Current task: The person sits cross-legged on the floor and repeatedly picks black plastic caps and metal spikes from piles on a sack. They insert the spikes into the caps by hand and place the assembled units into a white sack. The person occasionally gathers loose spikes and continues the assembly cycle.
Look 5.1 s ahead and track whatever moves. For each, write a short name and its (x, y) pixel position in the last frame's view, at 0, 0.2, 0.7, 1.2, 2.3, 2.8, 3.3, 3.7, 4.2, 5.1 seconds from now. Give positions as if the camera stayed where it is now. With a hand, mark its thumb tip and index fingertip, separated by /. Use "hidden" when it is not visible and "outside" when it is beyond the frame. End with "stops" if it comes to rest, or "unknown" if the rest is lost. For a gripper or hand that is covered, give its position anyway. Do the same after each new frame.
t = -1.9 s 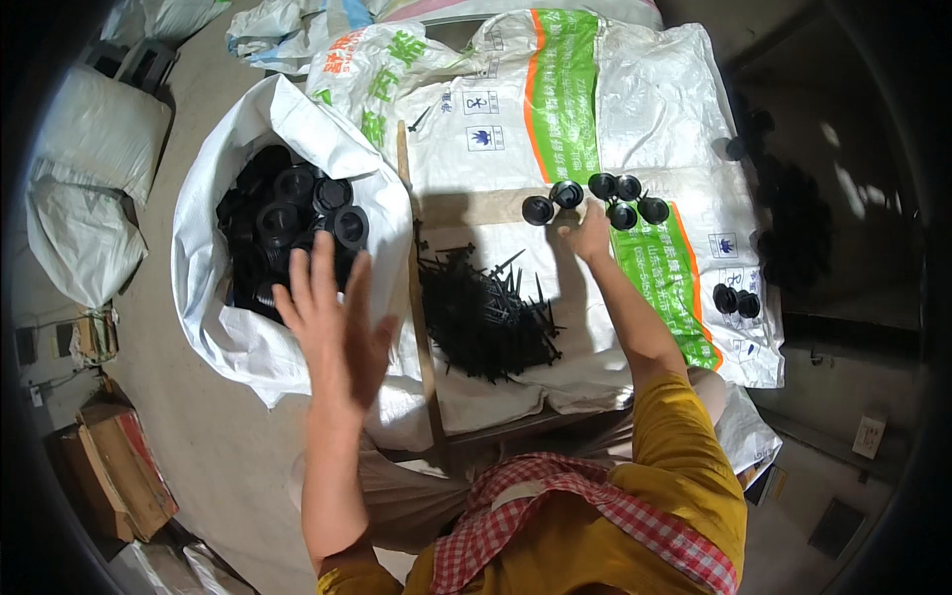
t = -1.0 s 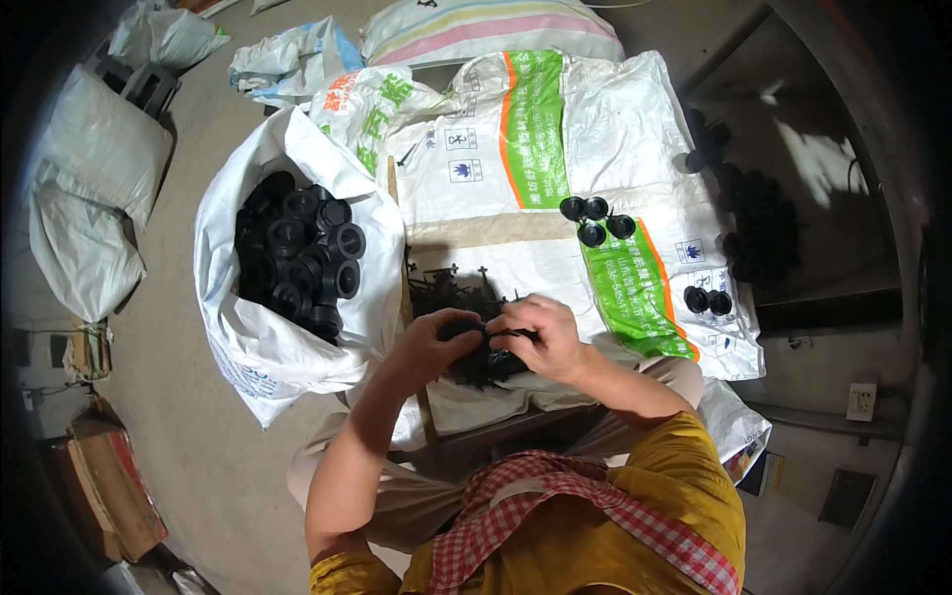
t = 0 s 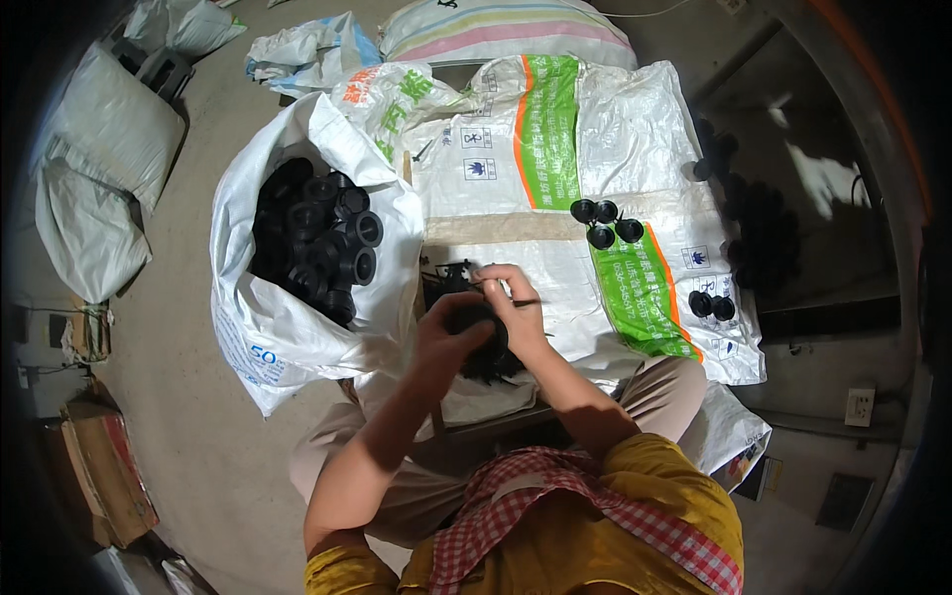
pair of black plastic caps on a stem: (474, 321) (424, 274) hidden hidden hidden hidden hidden hidden hidden hidden
pair of black plastic caps on a stem: (614, 234) (614, 234) (611, 224) (593, 245) (499, 302) (493, 323) (495, 326) (489, 317) (511, 330) (535, 374)
pair of black plastic caps on a stem: (593, 211) (593, 211) (593, 211) (571, 227) (561, 218) stops
left hand: (490, 331)/(485, 299) (434, 297)/(434, 264) (405, 304)/(402, 236) (445, 328)/(442, 277) (497, 319)/(471, 274) (493, 315)/(500, 298) (497, 320)/(496, 298) (497, 310)/(475, 291) (505, 329)/(489, 298) (515, 376)/(517, 346)
right hand: (495, 281)/(481, 288) (494, 301)/(498, 277) (593, 236)/(636, 212) (574, 249)/(581, 243) (518, 327)/(526, 320) (517, 377)/(523, 308) (511, 368)/(517, 327) (506, 345)/(503, 320) (509, 369)/(509, 356) (537, 403)/(535, 398)

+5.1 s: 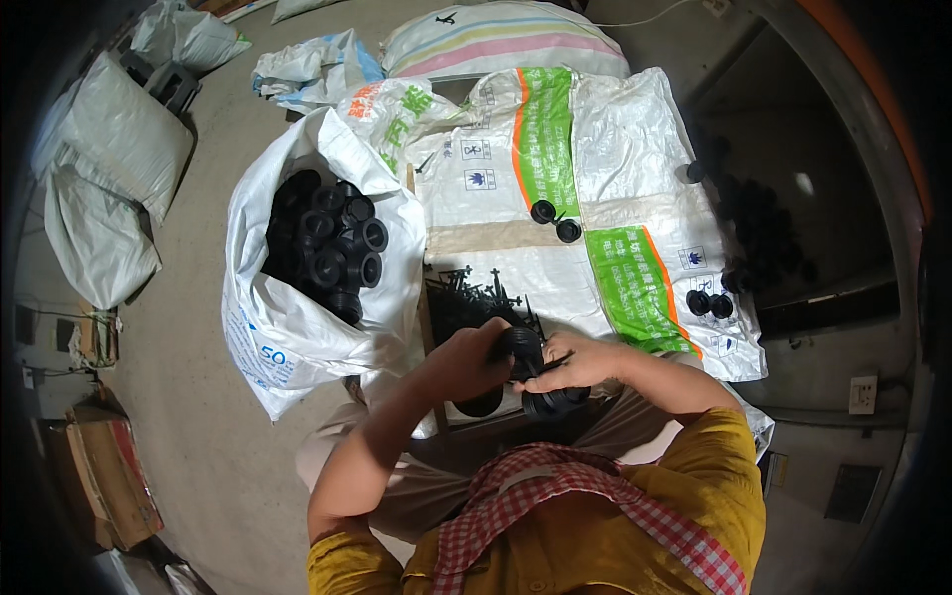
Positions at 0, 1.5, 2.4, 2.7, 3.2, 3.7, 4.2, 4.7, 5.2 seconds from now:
pair of black plastic caps on a stem: (528, 364) (487, 368) (498, 367) (503, 353) (511, 349) (499, 363) (346, 260) hidden hidden
pair of black plastic caps on a stem: (555, 220) (555, 220) (555, 220) (555, 220) (555, 220) (555, 220) (555, 220) (543, 220) (529, 294)
left hand: (511, 370)/(512, 342) (472, 333)/(502, 319) (491, 351)/(514, 334) (513, 390)/(508, 327) (497, 364)/(517, 328) (504, 356)/(517, 344) (365, 269)/(347, 237) (346, 294)/(331, 233) (473, 306)/(464, 267)
right hand: (534, 397)/(532, 394) (510, 358)/(508, 353) (516, 343)/(540, 337) (512, 340)/(535, 349) (542, 320)/(550, 353) (517, 341)/(519, 331) (525, 300)/(540, 265) (545, 242)/(558, 224) (513, 315)/(515, 304)

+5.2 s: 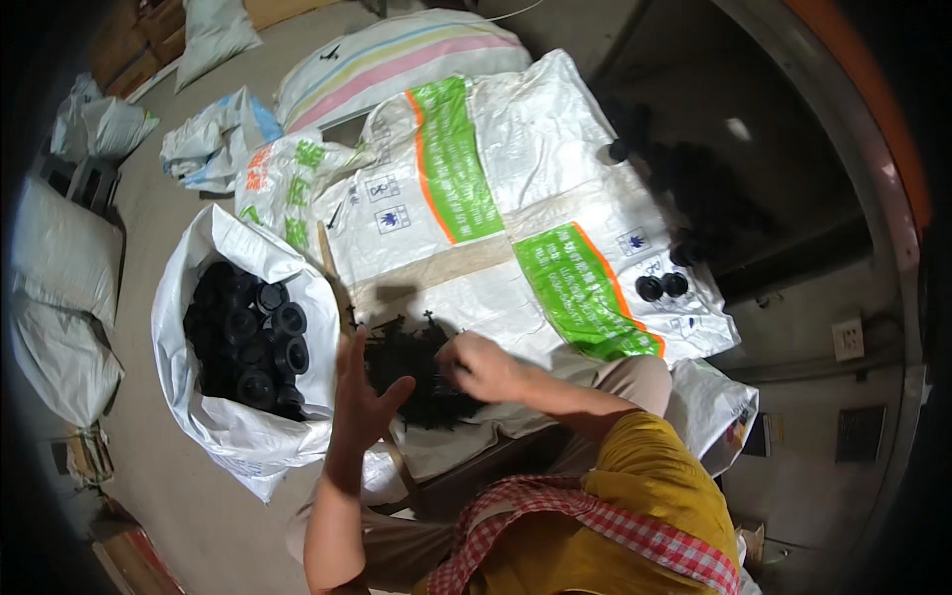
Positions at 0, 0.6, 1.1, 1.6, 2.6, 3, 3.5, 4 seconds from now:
pair of black plastic caps on a stem: (442, 364) (362, 554) (403, 413) hidden hidden hidden hidden hidden
left hand: (396, 378)/(376, 341) (350, 479)/(360, 459) (402, 411)/(395, 382) (467, 440)/(460, 396) (508, 471)/(505, 439) (502, 468)/(502, 438) (496, 467)/(497, 439) (495, 462)/(499, 437)
right hand: (446, 369)/(444, 359) (544, 525)/(536, 523) (420, 347)/(409, 336) (544, 288)/(545, 251) (634, 154)/(638, 135) (589, 284)/(589, 261) (645, 172)/(646, 165) (629, 270)/(640, 258)

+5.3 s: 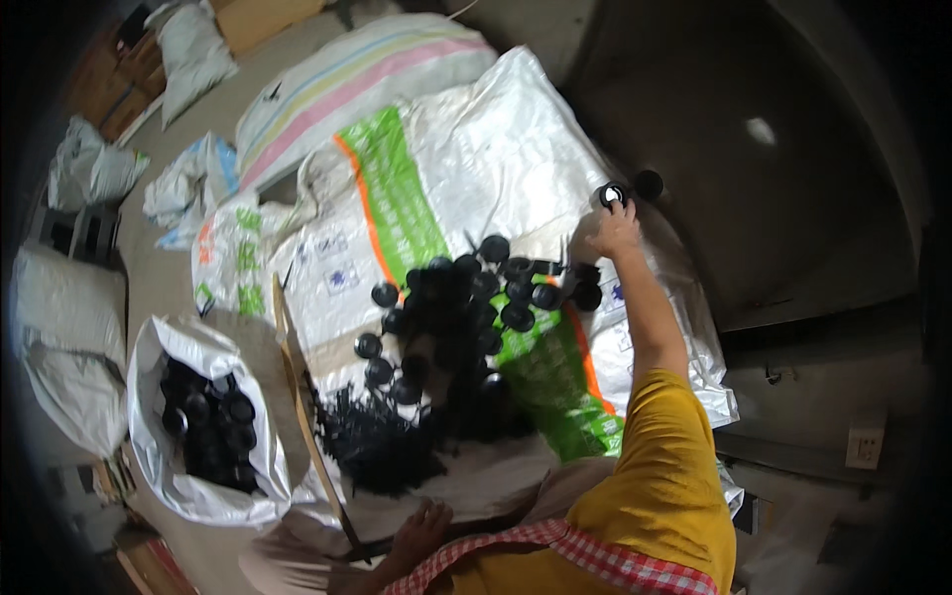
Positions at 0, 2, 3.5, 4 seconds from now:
pair of black plastic caps on a stem: hidden hidden (357, 519) (380, 540)
left hand: (439, 526)/(449, 514) (330, 515)/(317, 502) (358, 524)/(358, 496) (346, 528)/(349, 525)
right hand: (592, 238)/(603, 208) (336, 475)/(319, 463) (369, 520)/(360, 493) (375, 531)/(380, 526)

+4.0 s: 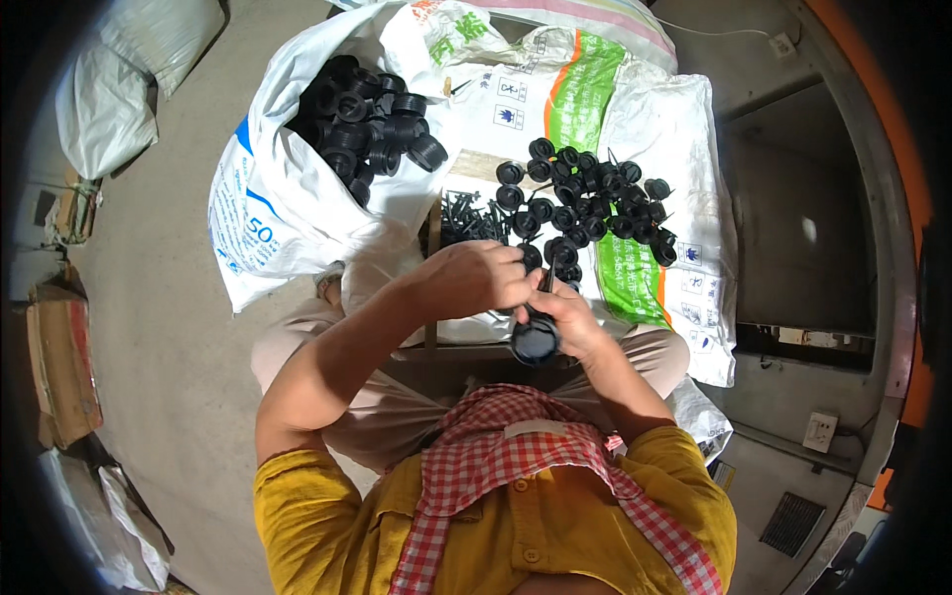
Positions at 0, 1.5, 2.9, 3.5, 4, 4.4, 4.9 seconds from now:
pair of black plastic caps on a stem: hidden (561, 260) (513, 267) (517, 238) (538, 336) (508, 279) hidden
left hand: (506, 282)/(507, 281) (502, 248)/(498, 213) (393, 153)/(398, 95) (498, 254)/(487, 212) (522, 328)/(532, 305) (512, 279)/(515, 239) (428, 169)/(434, 115)
right hand: (530, 298)/(530, 298) (572, 264)/(581, 267) (499, 285)/(526, 259) (534, 260)/(540, 255) (553, 351)/(544, 351) (522, 243)/(519, 232) (527, 258)/(556, 246)

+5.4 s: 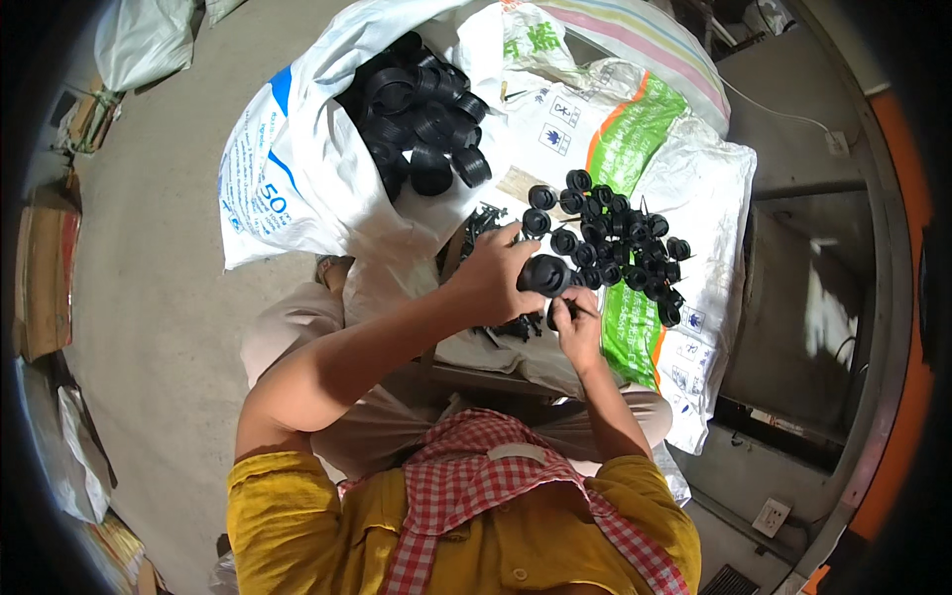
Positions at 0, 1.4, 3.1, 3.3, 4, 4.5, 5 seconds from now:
pair of black plastic caps on a stem: hidden hidden (564, 309) (564, 309) (560, 303) (591, 316) (525, 304)
left hand: (534, 298)/(531, 254) (376, 153)/(392, 126) (468, 208)/(500, 177) (438, 167)/(470, 106) (488, 235)/(516, 192) (528, 277)/(542, 232) (502, 316)/(509, 296)
right hand: (558, 302)/(562, 299) (549, 254)/(574, 229) (512, 293)/(534, 272) (578, 287)/(604, 280) (560, 281)/(587, 280) (593, 313)/(595, 303) (538, 313)/(537, 302)

